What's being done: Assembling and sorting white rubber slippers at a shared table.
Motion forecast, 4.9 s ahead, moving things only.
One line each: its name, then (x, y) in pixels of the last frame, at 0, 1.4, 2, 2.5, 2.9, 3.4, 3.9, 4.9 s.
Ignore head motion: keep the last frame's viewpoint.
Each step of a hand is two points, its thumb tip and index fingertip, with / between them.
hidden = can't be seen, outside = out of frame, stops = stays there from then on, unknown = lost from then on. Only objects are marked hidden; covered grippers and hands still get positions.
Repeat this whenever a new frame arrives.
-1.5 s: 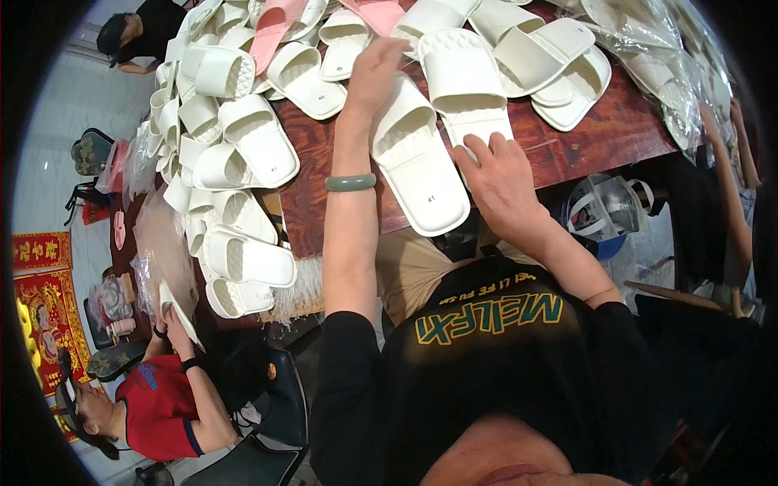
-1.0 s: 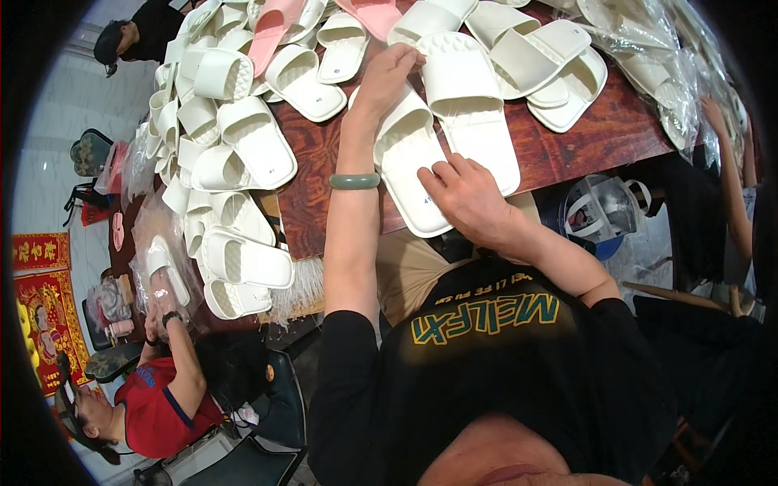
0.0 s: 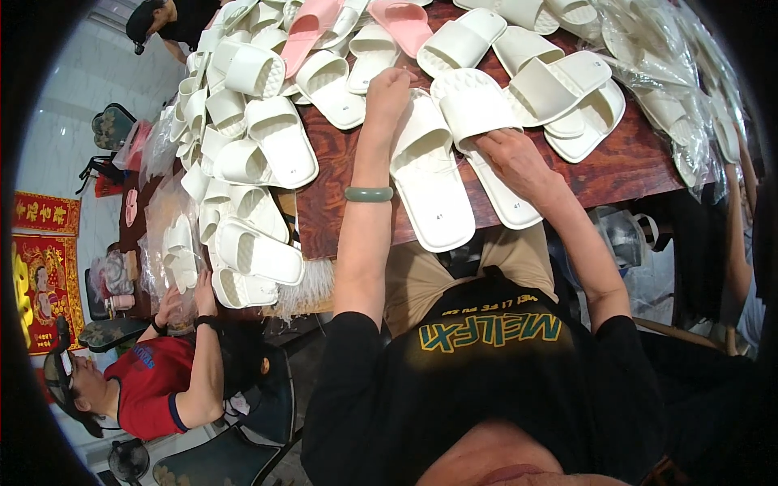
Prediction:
thin clear plastic tie: hidden (420, 82) (423, 78) (424, 81) (407, 67) (416, 68) (422, 69) (426, 74)
left hand: (404, 76)/(413, 79) (414, 77)/(422, 76) (416, 63)/(429, 67) (412, 61)/(422, 58) (398, 62)/(408, 57) (393, 66)/(405, 67) (408, 68)/(420, 71) (416, 71)/(424, 74)
right hand: (486, 153)/(480, 144) (482, 146)/(475, 138) (482, 146)/(476, 137) (485, 148)/(480, 140) (486, 127)/(483, 114) (433, 72)/(432, 68) (432, 74)/(432, 71) (438, 72)/(439, 68)

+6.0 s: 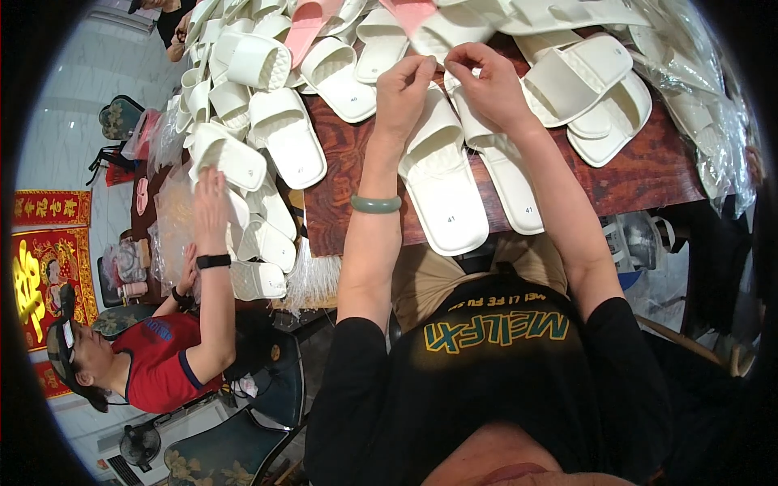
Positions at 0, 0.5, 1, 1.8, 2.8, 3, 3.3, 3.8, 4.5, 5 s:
white slipper, size 41: (442, 173) (442, 173) (427, 162) (230, 200) (239, 204) stops
white slipper, size 41: (498, 151) (498, 151) (500, 143) (264, 193) (265, 207) stops
left hand: (430, 62)/(436, 67) (297, 60)/(312, 54) (484, 160)/(442, 167) (225, 203)/(229, 198) (392, 65)/(389, 73) (400, 74)/(389, 75) (412, 74)/(396, 66) (415, 74)/(397, 67) (412, 67)/(401, 70) (414, 72)/(403, 78)
right hand: (450, 65)/(451, 60) (477, 51)/(477, 51) (485, 39)/(476, 39) (451, 76)/(450, 80) (443, 95)/(442, 94) (441, 100)/(441, 99) (444, 102)/(446, 98) (445, 105)/(448, 100) (445, 98)/(447, 91) outside

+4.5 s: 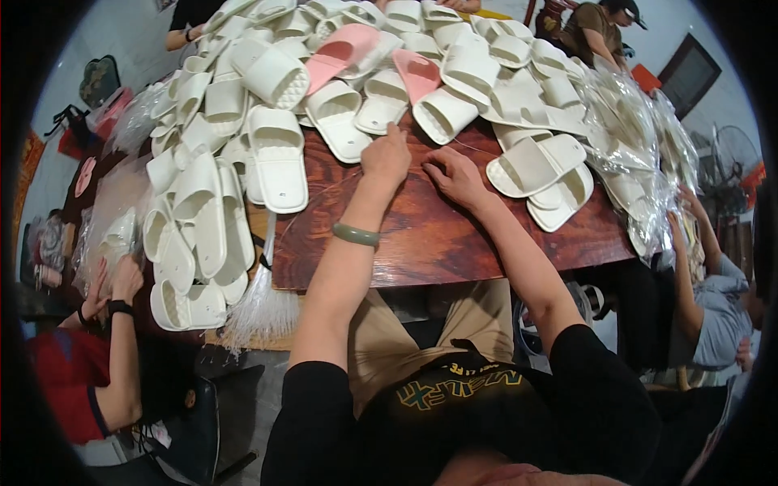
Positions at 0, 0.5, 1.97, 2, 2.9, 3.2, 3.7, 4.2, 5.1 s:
white slipper, size 40: (445, 114) (445, 114) (445, 114) (445, 114) (450, 134) (443, 144) (444, 206) stops
white slipper, size 40: (535, 165) (535, 165) (535, 165) (535, 165) (488, 185) (455, 198) (400, 233) stops
white slipper: (470, 67) (470, 67) (548, 82) (551, 82) (572, 117) stops
left hand: (405, 132)/(392, 132) (406, 137)/(392, 140) (439, 126)/(428, 130) (455, 130)/(444, 134) (451, 174)/(444, 165) (417, 182)/(422, 172) (390, 173)/(391, 161) (463, 205)/(494, 220) (357, 134)/(349, 149)
right hand: (428, 165)/(430, 160) (523, 90)/(537, 91) (583, 54)/(577, 50) (588, 55)/(579, 48) (493, 155)/(481, 135) (469, 181)/(457, 161) (461, 218)/(461, 191) (466, 292)/(447, 265) (485, 251)/(484, 245)

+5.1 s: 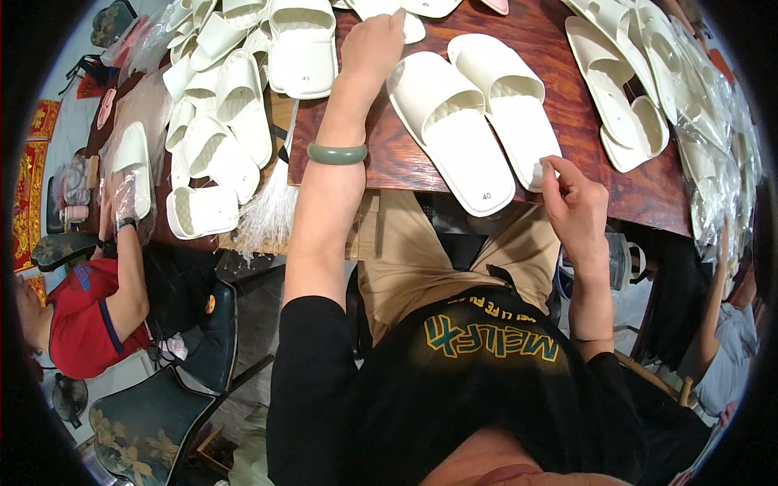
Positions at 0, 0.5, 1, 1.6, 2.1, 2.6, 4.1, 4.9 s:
thin clear plastic tie: hidden hidden hidden (401, 50) (406, 50) (476, 40) (460, 19) (471, 13)
left hand: (403, 14)/(394, 31) (381, 23)/(381, 64) (374, 11)/(356, 41) (408, 52)/(394, 65) (410, 38)/(400, 49) (481, 25)/(483, 39) (453, 2)/(460, 12) (456, 3)/(461, 9)
right hand: (548, 169)/(549, 162) (481, 127)/(484, 130) (461, 104)/(464, 109) (457, 107)/(457, 106) (533, 172)/(526, 148) (493, 191)/(494, 163) (501, 37)/(504, 24) (484, 23)/(484, 17)

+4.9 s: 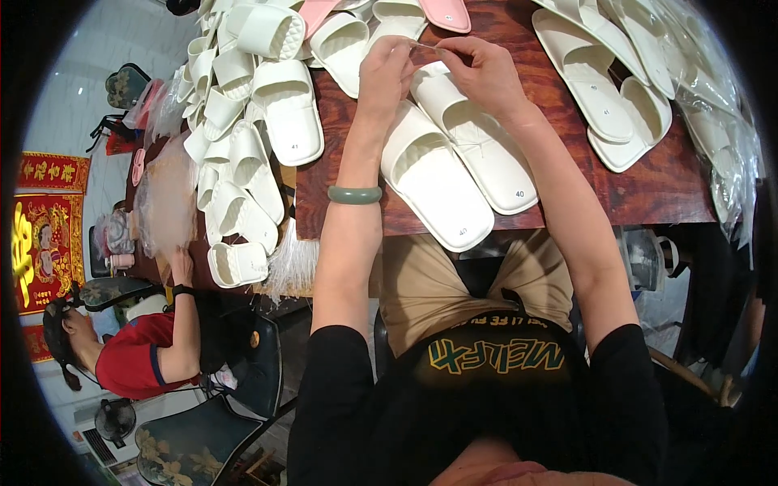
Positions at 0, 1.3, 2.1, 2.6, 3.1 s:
thin clear plastic tie: (425, 46) (444, 53) (433, 57) stops
left hand: (406, 42)/(415, 45) (435, 55)/(439, 56) (425, 56)/(431, 58) stops

